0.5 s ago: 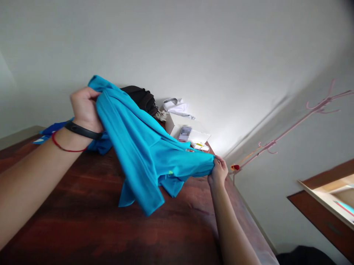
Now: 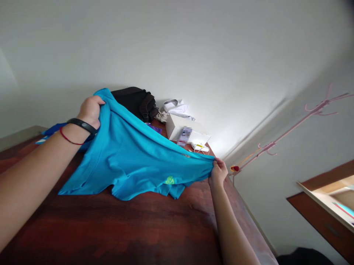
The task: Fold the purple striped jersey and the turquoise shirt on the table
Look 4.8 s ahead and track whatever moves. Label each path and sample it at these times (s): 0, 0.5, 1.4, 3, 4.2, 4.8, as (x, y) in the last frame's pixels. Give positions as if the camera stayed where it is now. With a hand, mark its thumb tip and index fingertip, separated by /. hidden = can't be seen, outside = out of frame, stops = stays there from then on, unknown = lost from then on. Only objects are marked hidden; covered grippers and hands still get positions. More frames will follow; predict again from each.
turquoise T-shirt with green logo: (136, 156) (136, 161) (131, 157) (152, 163) outside (174, 231)
right hand: (214, 161)/(215, 159) (213, 160)/(214, 158) (174, 197)/(167, 188) (202, 156)/(198, 159) (325, 262)/(294, 243) unknown

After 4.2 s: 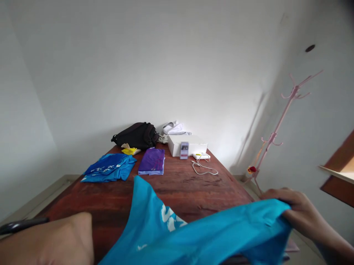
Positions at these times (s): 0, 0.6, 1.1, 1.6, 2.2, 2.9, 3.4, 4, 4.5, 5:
turquoise T-shirt with green logo: (185, 237) (182, 218) (180, 207) (178, 222) (175, 222) (177, 220) (177, 221) (176, 219) (177, 238) (173, 246)

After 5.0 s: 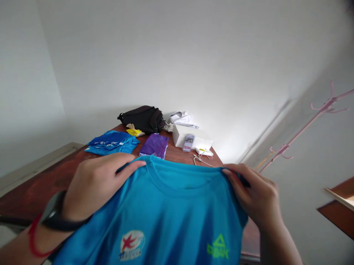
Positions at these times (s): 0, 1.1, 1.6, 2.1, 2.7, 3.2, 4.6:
turquoise T-shirt with green logo: (169, 232) (162, 220) (162, 218) (162, 217) (161, 216) (163, 218) (157, 221)
left hand: (143, 162)/(140, 162) (119, 173)/(108, 176) (113, 165)/(109, 167) (150, 165)/(148, 161) (147, 160)/(146, 162) (167, 181)/(168, 171) (159, 178)/(160, 166)
right hand: (225, 175)/(221, 169) (196, 184)/(203, 186) (200, 174)/(201, 177) (213, 195)/(219, 197) (213, 182)/(216, 184) (181, 179)/(181, 171) (179, 181)/(180, 170)

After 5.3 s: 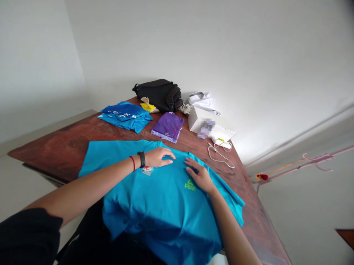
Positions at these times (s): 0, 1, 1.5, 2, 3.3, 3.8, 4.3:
turquoise T-shirt with green logo: (161, 200) (161, 200) (161, 200) (160, 199) (168, 195) (168, 191) (168, 200)
left hand: (173, 162)/(176, 161) (168, 160)/(169, 148) (167, 157)/(165, 141) (166, 155)/(162, 139) (213, 197)/(213, 178) (221, 241)/(232, 218) (207, 216)/(217, 204)
right hand: (187, 168)/(184, 161) (189, 167)/(188, 158) (186, 169)/(188, 158) (186, 170)/(187, 158) (210, 163)/(213, 159) (210, 161)/(212, 157) unknown

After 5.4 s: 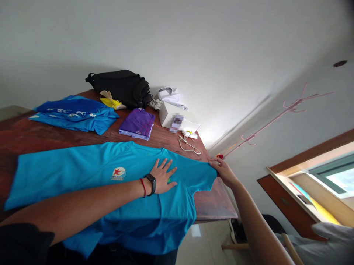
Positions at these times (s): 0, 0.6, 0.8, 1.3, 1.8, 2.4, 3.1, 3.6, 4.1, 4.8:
turquoise T-shirt with green logo: (136, 202) (134, 206) (134, 203) (128, 198) (131, 197) (133, 198) (136, 198) (136, 196) (139, 197) (137, 194)
left hand: (177, 184)/(177, 168) (180, 171)/(182, 160) (181, 167)/(180, 154) (178, 163)/(180, 160) (186, 162)/(182, 157) (186, 161)/(184, 158) (187, 161)/(185, 158) (193, 158)/(189, 157) (189, 165)/(191, 161) (179, 164)/(186, 156)
right hand: (209, 162)/(210, 162) (178, 160)/(179, 160) (181, 160)/(181, 157) (193, 192)/(191, 190) (195, 202)/(187, 194) (195, 203)/(188, 198) (193, 200)/(188, 195) (191, 199)/(186, 193) (192, 198)/(187, 191) (190, 169)/(185, 163)

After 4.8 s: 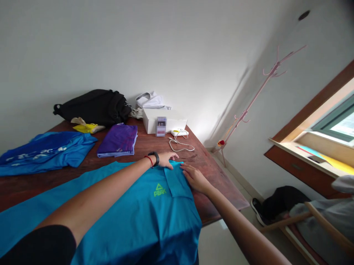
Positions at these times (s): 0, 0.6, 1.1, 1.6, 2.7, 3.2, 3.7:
turquoise T-shirt with green logo: (130, 221) (131, 225) (133, 227) (131, 231) (131, 228) (122, 241) (125, 249)
left hand: (173, 170)/(178, 158) (188, 207)/(191, 183) (187, 216)/(194, 194) (186, 220)/(192, 196) unknown
right hand: (183, 172)/(178, 167) (183, 167)/(181, 160) (180, 159)/(177, 157) (172, 163)/(170, 156) (146, 198)/(144, 176) outside outside

